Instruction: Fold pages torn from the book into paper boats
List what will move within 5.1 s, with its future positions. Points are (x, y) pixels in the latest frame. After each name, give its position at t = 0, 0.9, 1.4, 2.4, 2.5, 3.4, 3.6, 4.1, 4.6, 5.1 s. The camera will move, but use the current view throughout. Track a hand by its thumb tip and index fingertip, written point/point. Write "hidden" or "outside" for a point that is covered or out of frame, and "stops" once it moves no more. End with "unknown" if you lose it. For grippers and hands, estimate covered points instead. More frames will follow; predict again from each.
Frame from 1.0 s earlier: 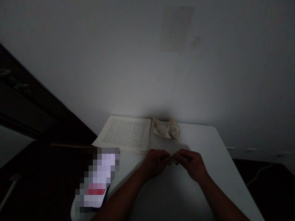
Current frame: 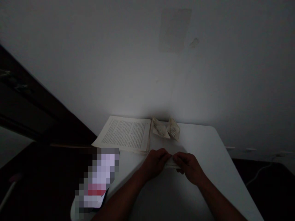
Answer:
book page folded into a paper boat: (171, 163) (176, 162) (174, 155) (170, 153) (170, 153) (171, 153) (170, 157) (169, 163) stops
left hand: (170, 156)/(167, 162) (173, 157)/(168, 167) (172, 154)/(174, 167) (169, 150)/(169, 156) (167, 148)/(167, 151) (166, 149)/(168, 145) (166, 150)/(168, 151) (170, 154)/(169, 159) (170, 153)/(168, 158) (168, 151)/(167, 156)
right hand: (173, 157)/(173, 164) (175, 154)/(175, 158) (174, 158)/(169, 153) (177, 153)/(173, 155) (175, 155)/(172, 153) (175, 157)/(174, 160) (172, 162)/(170, 163) (172, 156)/(173, 164) (174, 155)/(178, 165) (175, 154)/(176, 162)

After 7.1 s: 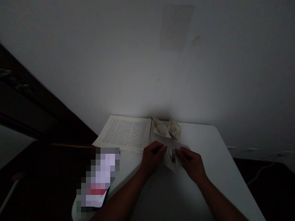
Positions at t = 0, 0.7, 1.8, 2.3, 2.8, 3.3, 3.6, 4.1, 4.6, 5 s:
left hand: (165, 147)/(165, 151) (167, 150)/(168, 152) (167, 163)/(169, 161) (167, 158)/(164, 159) (168, 155)/(163, 157) (163, 156)/(162, 158) (163, 156)/(162, 158) (168, 167)/(172, 164) (166, 162)/(170, 159) (167, 160)/(165, 155)
right hand: (177, 152)/(176, 157) (175, 154)/(172, 151) (176, 166)/(173, 160) (175, 159)/(173, 160) (171, 155)/(177, 160) (173, 156)/(178, 161) (174, 156)/(178, 161) (178, 172)/(174, 164) (178, 168)/(176, 156) (175, 159)/(176, 152)

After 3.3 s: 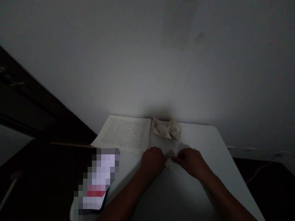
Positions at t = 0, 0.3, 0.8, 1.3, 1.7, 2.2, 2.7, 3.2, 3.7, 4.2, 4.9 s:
book page folded into a paper boat: (171, 161) (170, 161) (173, 163) (173, 162) (169, 159) (169, 161) (166, 159) (167, 162) (165, 163) (166, 163) (167, 166)
left hand: (163, 157)/(162, 159) (163, 156)/(162, 159) (168, 168)/(172, 165) (166, 162)/(170, 160) (167, 161)/(165, 156) (163, 165)/(168, 164) (161, 164)/(162, 164) (163, 160)/(162, 164) (159, 160)/(160, 165) (162, 171)/(165, 168) (163, 164)/(164, 159)
right hand: (173, 157)/(178, 162) (175, 157)/(178, 161) (178, 173)/(174, 165) (178, 169)/(176, 156) (175, 160)/(176, 153) (174, 161)/(172, 151) (172, 165)/(169, 165) (167, 160)/(171, 164) (171, 161)/(170, 164) (169, 167)/(169, 164) (169, 165)/(168, 150)

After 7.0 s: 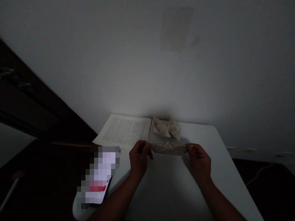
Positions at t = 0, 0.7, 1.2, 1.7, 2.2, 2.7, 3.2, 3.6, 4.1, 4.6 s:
book page folded into a paper boat: (168, 149) (168, 151) (167, 150) (167, 152) (168, 151) (171, 157) (171, 161) (172, 163) (171, 160) (169, 161)
left hand: (149, 144)/(149, 146) (150, 145)/(149, 147) (151, 146)/(154, 146) (158, 158)/(160, 151) (157, 154)/(162, 148) (165, 157)/(166, 157) (168, 164)/(169, 162) (170, 165)/(171, 164) (169, 162)/(170, 162) (169, 163)/(166, 163)
right hand: (188, 147)/(186, 147) (183, 148)/(184, 152) (182, 149)/(183, 147) (177, 159)/(175, 151) (179, 157)/(175, 153) (175, 159)/(173, 154) (172, 163)/(170, 159) (171, 164)/(170, 161) stops

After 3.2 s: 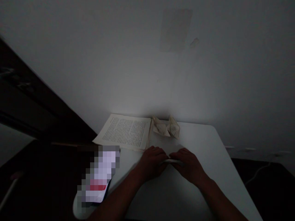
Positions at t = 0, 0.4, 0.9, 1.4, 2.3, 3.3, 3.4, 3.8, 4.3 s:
book page folded into a paper boat: (170, 160) (171, 162) (171, 160) (169, 160) (168, 157) (170, 153) (170, 153) (170, 155) (176, 151)
left hand: (168, 163)/(168, 161) (170, 164)/(170, 163) (168, 161)/(170, 161) (168, 162)/(166, 162) (163, 157)/(162, 158) (162, 156)/(162, 154) (162, 156)/(162, 152) (163, 162)/(165, 149) (166, 157)/(168, 149)
right hand: (171, 162)/(169, 158) (171, 163)/(169, 160) (173, 162)/(170, 160) (173, 162)/(170, 161) (179, 158)/(173, 155) (179, 155)/(178, 147) (179, 155)/(177, 147) (178, 156)/(177, 149) (172, 156)/(170, 149)

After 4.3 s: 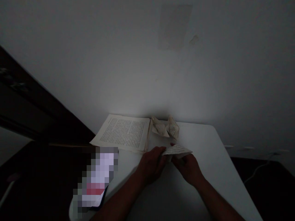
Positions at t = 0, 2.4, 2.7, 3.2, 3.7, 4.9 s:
book page folded into a paper boat: (175, 152) (167, 155) (167, 156) (167, 156) (162, 153) (170, 135)
left hand: (165, 158)/(167, 150) (160, 151)/(163, 151) (162, 150)/(166, 153) (162, 150)/(167, 156) (155, 145)/(166, 149) (156, 146)/(158, 145)
right hand: (171, 157)/(169, 150) (168, 161)/(165, 156) (168, 159)/(165, 158) (168, 159)/(165, 160) (168, 166)/(167, 160) (182, 155)/(181, 154)

